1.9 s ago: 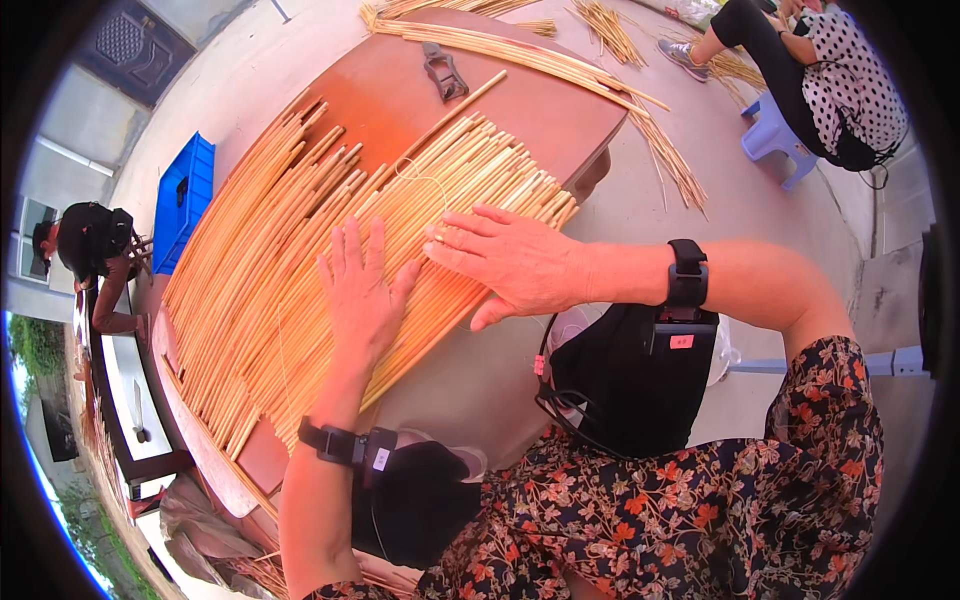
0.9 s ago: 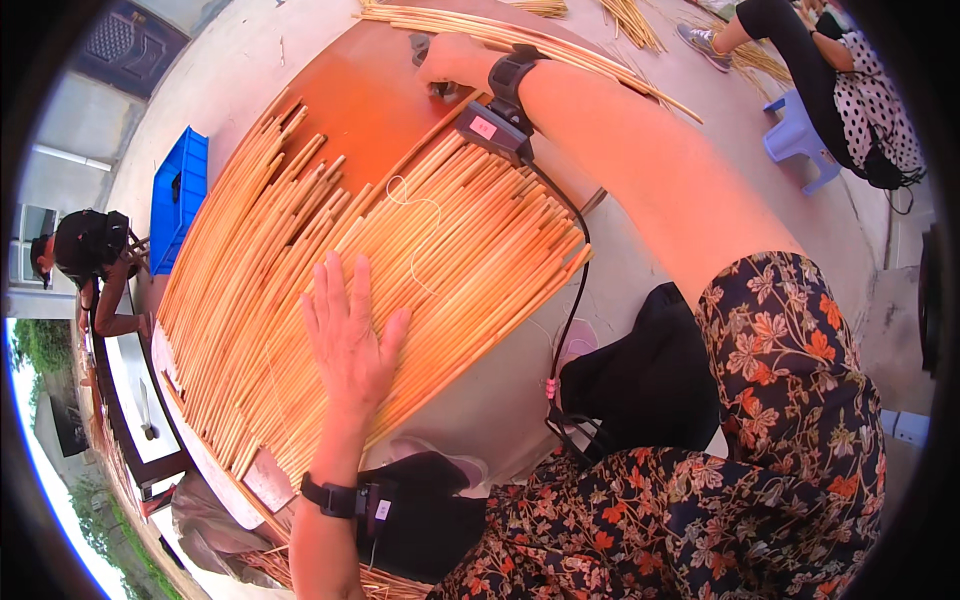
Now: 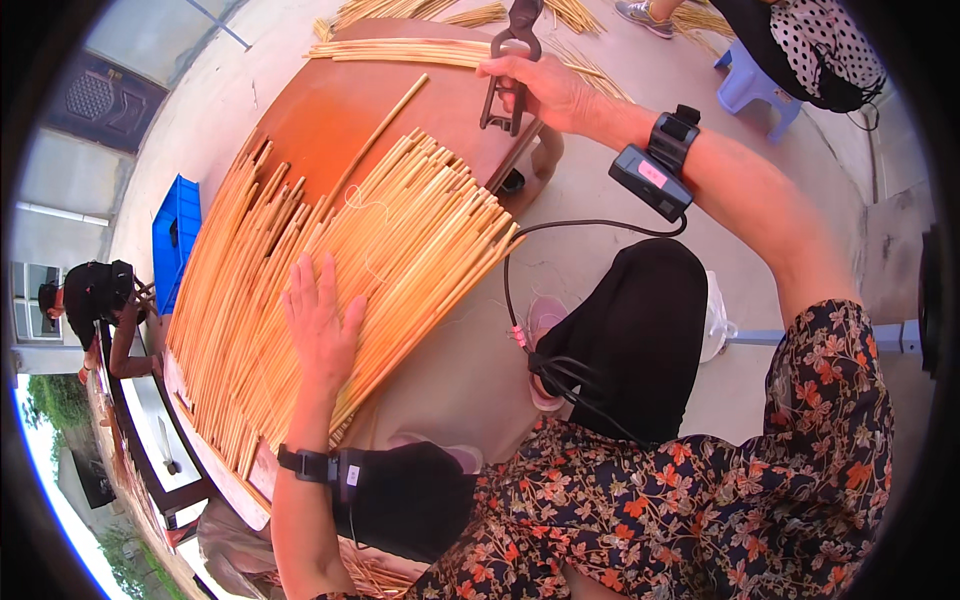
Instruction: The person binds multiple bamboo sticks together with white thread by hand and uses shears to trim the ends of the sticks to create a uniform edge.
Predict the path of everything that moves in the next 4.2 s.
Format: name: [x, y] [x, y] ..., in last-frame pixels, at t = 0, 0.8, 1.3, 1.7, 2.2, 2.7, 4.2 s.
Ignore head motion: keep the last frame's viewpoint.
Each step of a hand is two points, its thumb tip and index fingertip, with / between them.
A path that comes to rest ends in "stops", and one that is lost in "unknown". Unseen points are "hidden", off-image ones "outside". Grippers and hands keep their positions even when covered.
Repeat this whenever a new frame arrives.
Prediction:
dark metal shears: [514, 52] [609, 124] [541, 304] [499, 282] [512, 304] [510, 278] [494, 271]
thread-bound panel of bamboo sticks: [387, 274] [384, 279] [385, 279] [383, 280] [377, 301] [393, 289] [387, 283]
left hand: [355, 301]/[323, 258] [345, 303]/[316, 260] [349, 294]/[318, 252] [354, 287]/[320, 248] [350, 287]/[317, 242] [367, 207]/[360, 193] [355, 206]/[348, 203]
right hand: [488, 55]/[489, 63] [570, 158]/[565, 162] [508, 276]/[502, 276] [463, 247]/[474, 254] [470, 306]/[480, 303] [466, 313]/[471, 305] [453, 319]/[458, 301]

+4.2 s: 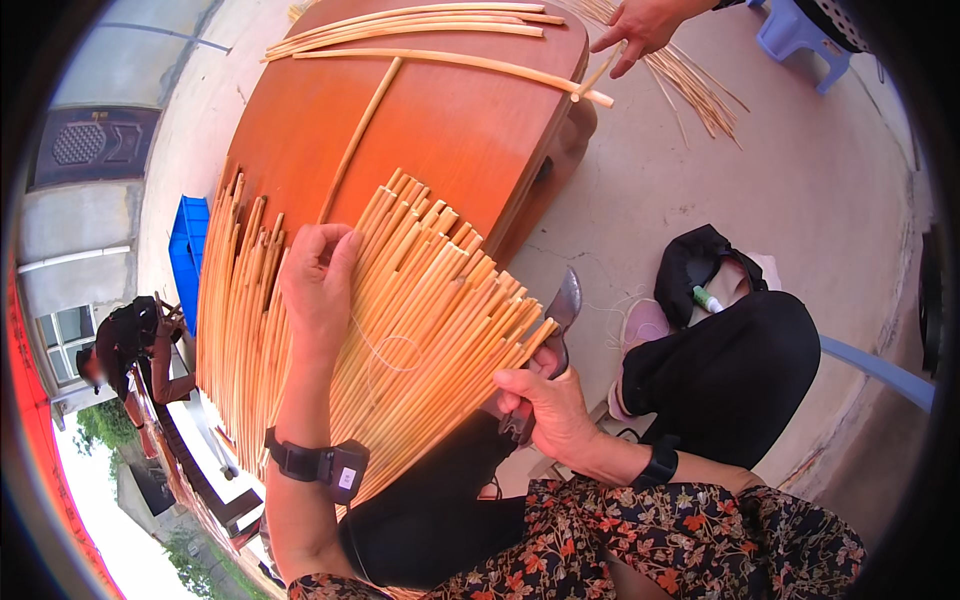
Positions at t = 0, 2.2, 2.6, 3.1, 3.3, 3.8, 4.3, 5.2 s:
dark metal shears: [549, 348] [374, 156] [385, 148] [380, 148] [380, 141] [384, 141] [385, 144] [355, 189]
thread-bound panel of bamboo sticks: [413, 337] [376, 383] [396, 359] [353, 407] [351, 406] [346, 415] [349, 424] [396, 352]
left hand: [357, 240]/[349, 237] [380, 236]/[368, 232] [225, 420]/[210, 420] [272, 462]/[282, 457] [274, 467]/[276, 456] [268, 483]/[271, 472] [272, 492]/[273, 482] [367, 268]/[344, 258]
right hand: [499, 375]/[504, 345] [386, 196]/[389, 184] [400, 182]/[401, 170] [397, 181]/[396, 169] [396, 176]/[399, 163] [400, 178]/[404, 163] [400, 181]/[404, 164] [375, 222]/[381, 210]

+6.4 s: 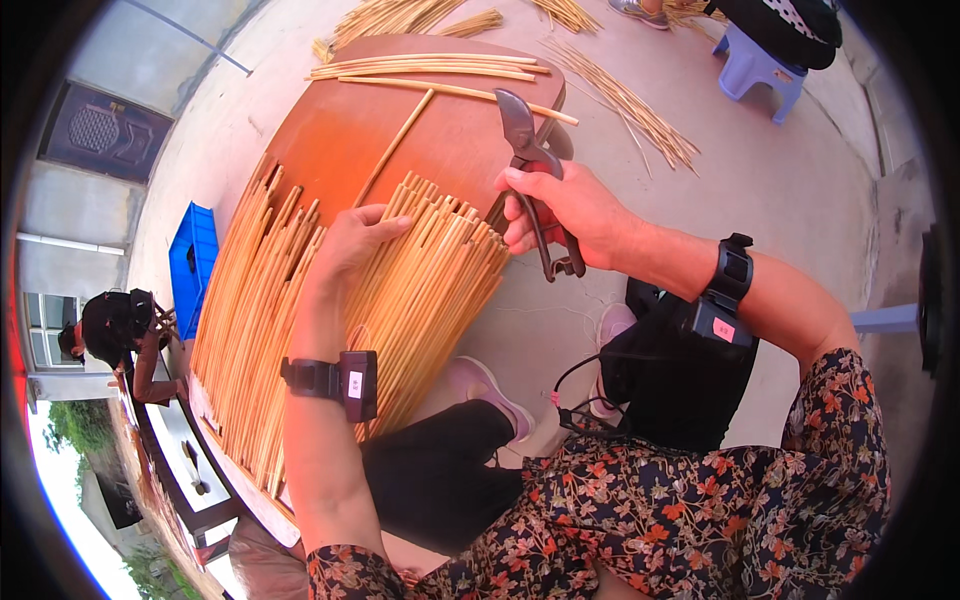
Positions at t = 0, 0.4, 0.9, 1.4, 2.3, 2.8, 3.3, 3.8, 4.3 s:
dark metal shears: [535, 168] [568, 183] [557, 182] [525, 208] [542, 351] [563, 342] [586, 301] [583, 336] [594, 343]
thread-bound panel of bamboo sticks: [408, 300] [400, 306] [316, 351] [223, 493] [432, 450] [433, 452] [431, 457] [428, 462] [424, 467]
left hand: [408, 217]/[410, 223] [396, 222]/[406, 217] [237, 243]/[250, 207] [89, 414]/[118, 321] [380, 382]/[401, 343] [387, 383]/[407, 346] [368, 372]/[383, 340] [359, 374]/[372, 345] [341, 377]/[353, 345]
right hand: [512, 172]/[503, 188] [549, 209]/[534, 201] [542, 208]/[523, 202] [520, 245]/[501, 234] [544, 384]/[519, 362] [565, 355]/[556, 359] [600, 307]/[571, 300] [604, 359]/[574, 318] [601, 392]/[590, 374]

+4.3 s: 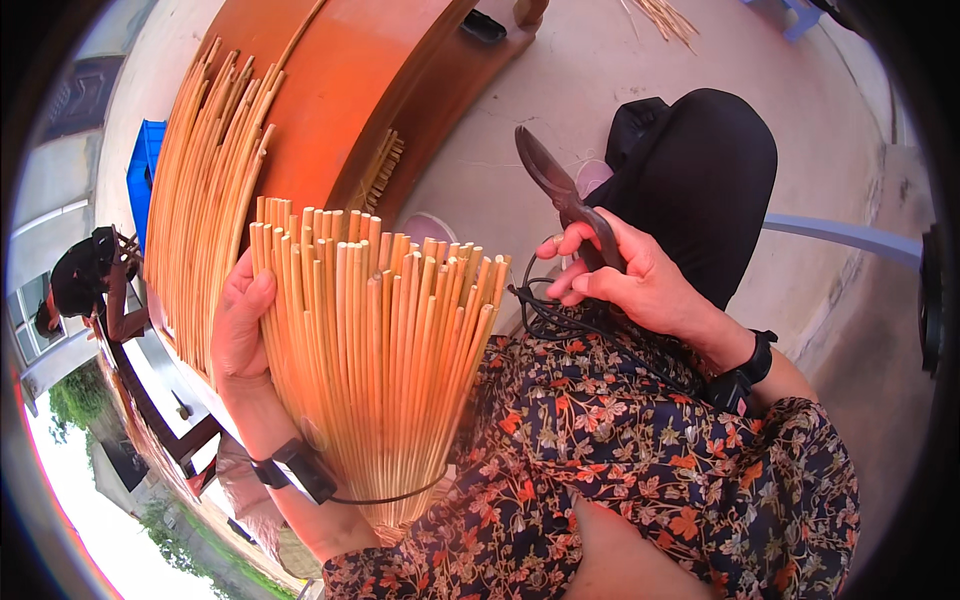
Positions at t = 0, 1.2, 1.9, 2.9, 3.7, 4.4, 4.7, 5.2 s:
dark metal shears: [579, 217] [518, 231] [514, 250] [516, 256] [539, 245] [527, 253] [506, 252] [493, 251]
left hand: [268, 274]/[286, 230] [280, 291]/[303, 239] unknown
right hand: [584, 279]/[572, 256] [590, 267]/[548, 249] [588, 274]/[538, 258] [582, 291]/[565, 257] [610, 279]/[570, 255] [602, 275]/[578, 269] [583, 280]/[547, 264] [573, 281]/[531, 259]

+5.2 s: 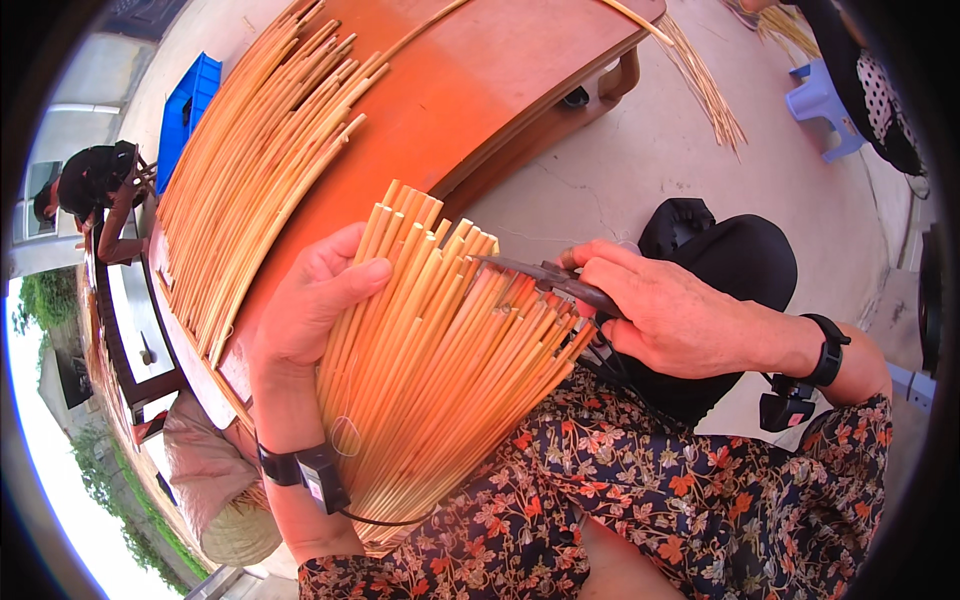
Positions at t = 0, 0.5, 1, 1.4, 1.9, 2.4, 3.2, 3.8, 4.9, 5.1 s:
dark metal shears: [557, 280] [569, 290] [585, 299] [587, 300] [574, 290] [572, 292] [573, 296] [585, 304] [569, 303] [567, 304]
thread-bound panel of bamboo sticks: [427, 371] [435, 373] [441, 374] [446, 374] [445, 373] [448, 375] [454, 376] [459, 378] [493, 343] [493, 346]
right hand: [614, 320]/[587, 294] [607, 330]/[607, 301] [631, 340]/[621, 321] [629, 335]/[609, 321] [620, 329]/[595, 308] [614, 340]/[602, 311] [597, 342]/[613, 316] [616, 356]/[624, 337] [608, 345]/[604, 337] [602, 352]/[603, 340]

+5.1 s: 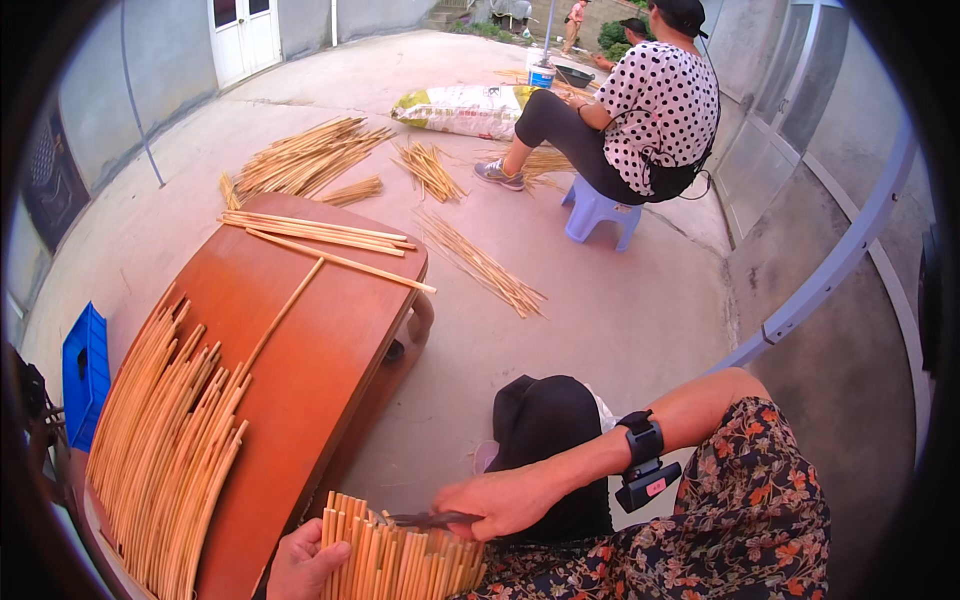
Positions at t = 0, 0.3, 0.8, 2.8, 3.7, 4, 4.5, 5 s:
thread-bound panel of bamboo sticks: [399, 562] [400, 562] [401, 557] hidden [402, 559] [401, 560] [386, 584] [385, 592]

